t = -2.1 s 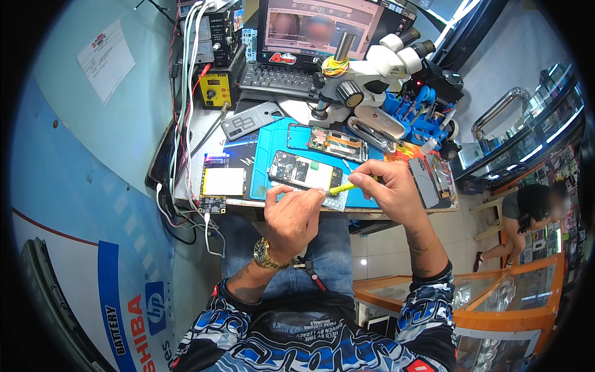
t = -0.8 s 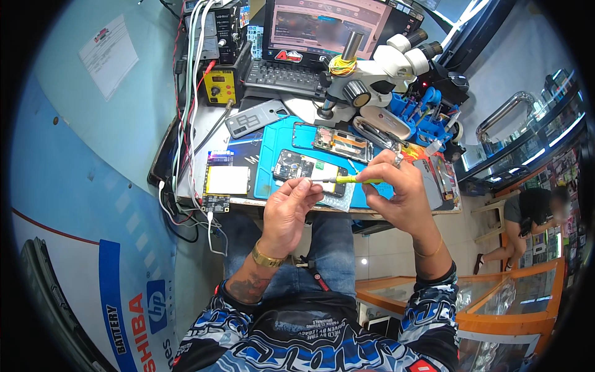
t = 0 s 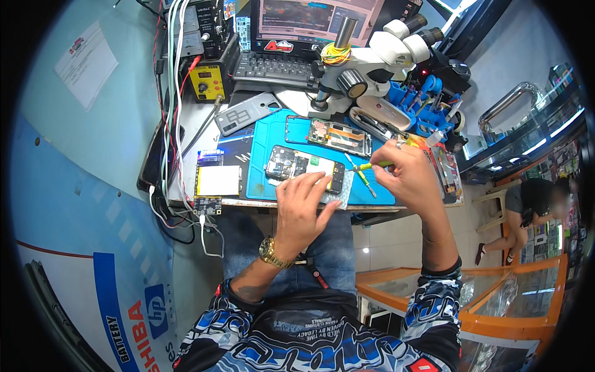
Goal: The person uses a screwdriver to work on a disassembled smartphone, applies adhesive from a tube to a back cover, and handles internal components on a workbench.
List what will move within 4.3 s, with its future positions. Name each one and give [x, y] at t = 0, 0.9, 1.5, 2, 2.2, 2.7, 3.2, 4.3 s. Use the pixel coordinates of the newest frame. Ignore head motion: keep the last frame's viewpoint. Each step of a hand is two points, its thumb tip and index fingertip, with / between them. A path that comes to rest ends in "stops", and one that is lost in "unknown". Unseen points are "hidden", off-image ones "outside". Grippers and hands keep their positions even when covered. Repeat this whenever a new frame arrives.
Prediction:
yellow-green precision screwdriver: [367, 166] [363, 168] [356, 165] [358, 167] [357, 166] [357, 166] [361, 162] [334, 207]
left hand: [336, 202]/[327, 179] [338, 207]/[332, 185] [337, 207]/[331, 185] [336, 208]/[331, 185] [336, 208]/[331, 186] [331, 208]/[323, 176] [333, 209]/[323, 178] [298, 204]/[299, 207]
right hand: [375, 168]/[379, 163] [370, 169]/[373, 165] [355, 156]/[360, 150] [357, 161]/[360, 153] [353, 159]/[357, 156] [351, 161]/[355, 152] [358, 164]/[358, 154] [350, 201]/[345, 203]

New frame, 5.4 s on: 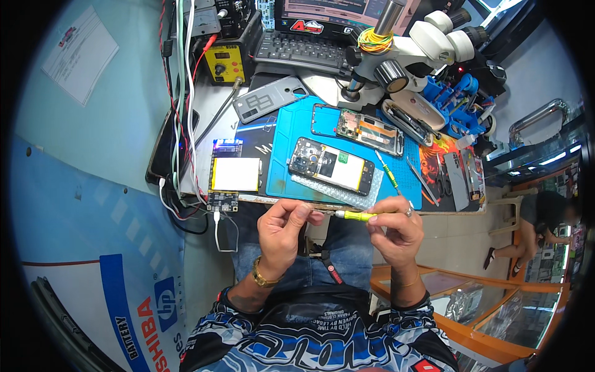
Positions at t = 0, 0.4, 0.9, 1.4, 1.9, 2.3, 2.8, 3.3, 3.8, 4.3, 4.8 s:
yellow-green precision screwdriver: [357, 216] [357, 219] [367, 169] [346, 152] [342, 154] [331, 146] [325, 149] [330, 164] [335, 178] [340, 191] [271, 105]
left hand: [304, 208]/[310, 207] [306, 210]/[310, 210] [349, 221]/[335, 189] [362, 215]/[349, 181] [362, 215]/[349, 181] [361, 213]/[349, 179] [358, 212]/[348, 180] [356, 211]/[345, 180] [355, 210]/[346, 180] [339, 206]/[341, 175] [262, 116]/[258, 110]
right hand: [367, 225]/[371, 220] [366, 232]/[368, 228] [380, 177]/[380, 171] [352, 158]/[355, 149] [349, 159]/[349, 150] [325, 148]/[326, 139] [312, 145]/[321, 136] [315, 144]/[324, 136] [325, 146]/[334, 142] [352, 210]/[354, 200] [345, 190]/[340, 160]

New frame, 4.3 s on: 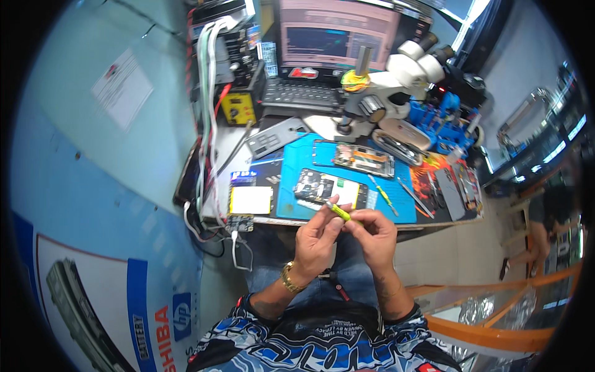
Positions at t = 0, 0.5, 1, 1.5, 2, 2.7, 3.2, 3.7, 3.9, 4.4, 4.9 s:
yellow-green precision screwdriver: [340, 213] [277, 144] [289, 153] [283, 162] stops
opened black smartphone with white battery: [330, 190] [331, 188] [330, 188] [343, 162] [329, 204] [355, 190] [335, 197] stops
grey phone back cover: [277, 137] [277, 137] [277, 137] [277, 137] [277, 137] [277, 137] [283, 132] [258, 129] [289, 170] [371, 228] [368, 221]
left hand: [337, 221]/[337, 196] [270, 151]/[266, 147] [285, 161]/[282, 152] [297, 158]/[287, 135] [319, 210]/[320, 200] [333, 202]/[331, 186] [277, 147]/[269, 123] [255, 114]/[249, 113] [278, 154]/[278, 158] [327, 246]/[334, 248] [313, 238]/[321, 236]
right hand: [349, 225]/[350, 216] [344, 212]/[337, 186] [343, 202]/[337, 184] [360, 173]/[359, 161] [342, 216]/[335, 207] [366, 211]/[368, 201] [348, 214]/[346, 199] [398, 182]/[403, 169] [426, 179]/[427, 167] [395, 213]/[400, 197] [391, 211]/[397, 194]

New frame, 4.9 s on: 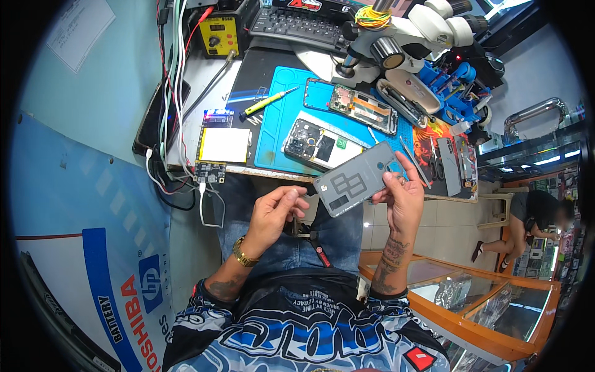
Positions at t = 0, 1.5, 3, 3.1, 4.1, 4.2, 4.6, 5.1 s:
grey phone back cover: [359, 179] [355, 143] stops
left hand: [294, 194]/[303, 191] [261, 181]/[268, 181] [269, 194]/[272, 193] [268, 193]/[271, 192] [270, 175]/[272, 170] [271, 185]/[270, 180] [268, 190]/[269, 185] [252, 183]/[258, 179]
right hand: [387, 173]/[394, 154] [287, 197]/[288, 192] [268, 185]/[267, 179] [267, 187]/[266, 181] [303, 169]/[306, 163] [301, 169]/[305, 162] [272, 179]/[275, 170] [274, 179]/[278, 179]

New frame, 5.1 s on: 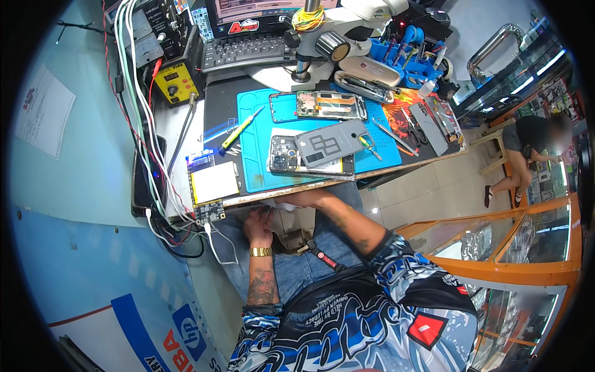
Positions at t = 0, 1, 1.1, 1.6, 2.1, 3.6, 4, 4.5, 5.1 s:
grey phone back cover: [332, 142] [332, 142] [332, 142] [332, 142] [332, 142] [331, 224] [329, 229] stops
white adhesive tube: hidden [388, 220] [393, 219] [421, 209] [415, 206] [384, 236] [374, 248] [367, 249] [368, 249]
small white tube cap: hidden [357, 241] [367, 238] hidden hidden [254, 135] stops
left hand: [253, 210]/[257, 205] [345, 240]/[351, 231] [353, 236]/[357, 230] [347, 162]/[331, 182] [254, 133]/[244, 126] [314, 205]/[351, 195] [307, 200]/[344, 195] [301, 197]/[342, 192] [299, 196]/[339, 189]
right hand: [271, 199]/[275, 198] [377, 223]/[367, 212] [383, 219]/[370, 211] [418, 208]/[412, 189] [414, 204]/[405, 192] [362, 252]/[365, 224] [350, 266]/[350, 241] [343, 265]/[344, 241] [343, 263]/[344, 241]

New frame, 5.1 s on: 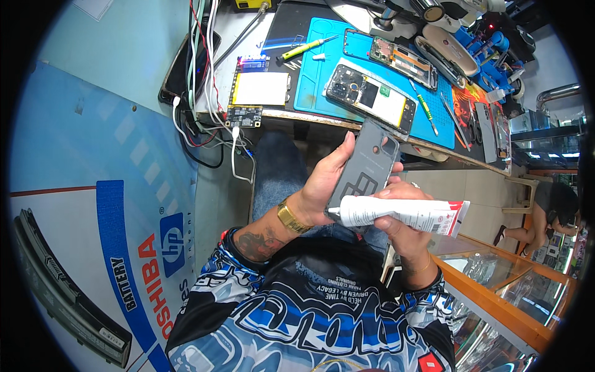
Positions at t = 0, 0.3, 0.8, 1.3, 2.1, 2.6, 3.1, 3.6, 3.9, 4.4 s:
grey phone back cover: [363, 175] [365, 178] [364, 177] [365, 179] [367, 186] [365, 190] [367, 191] stops
white adhesive tube: [402, 214] [403, 212] [407, 206] [407, 201] [417, 196] [421, 193] [429, 176] [427, 184] [424, 187] [432, 182]
left hand: [347, 132]/[390, 142] [347, 132]/[392, 142] [348, 133]/[392, 143] [347, 134]/[391, 145] [351, 140]/[396, 154] [349, 142]/[391, 157] [349, 145]/[396, 162] [351, 146]/[394, 161] [349, 147]/[395, 164] [352, 150]/[399, 168]
right hand: [370, 219]/[380, 196] [373, 217]/[383, 193] [373, 216]/[382, 190] [374, 206]/[386, 183] [391, 194]/[398, 172] [392, 192]/[403, 169] [402, 178]/[411, 158] [399, 184]/[410, 163] [398, 187]/[407, 165] [411, 172]/[424, 154]

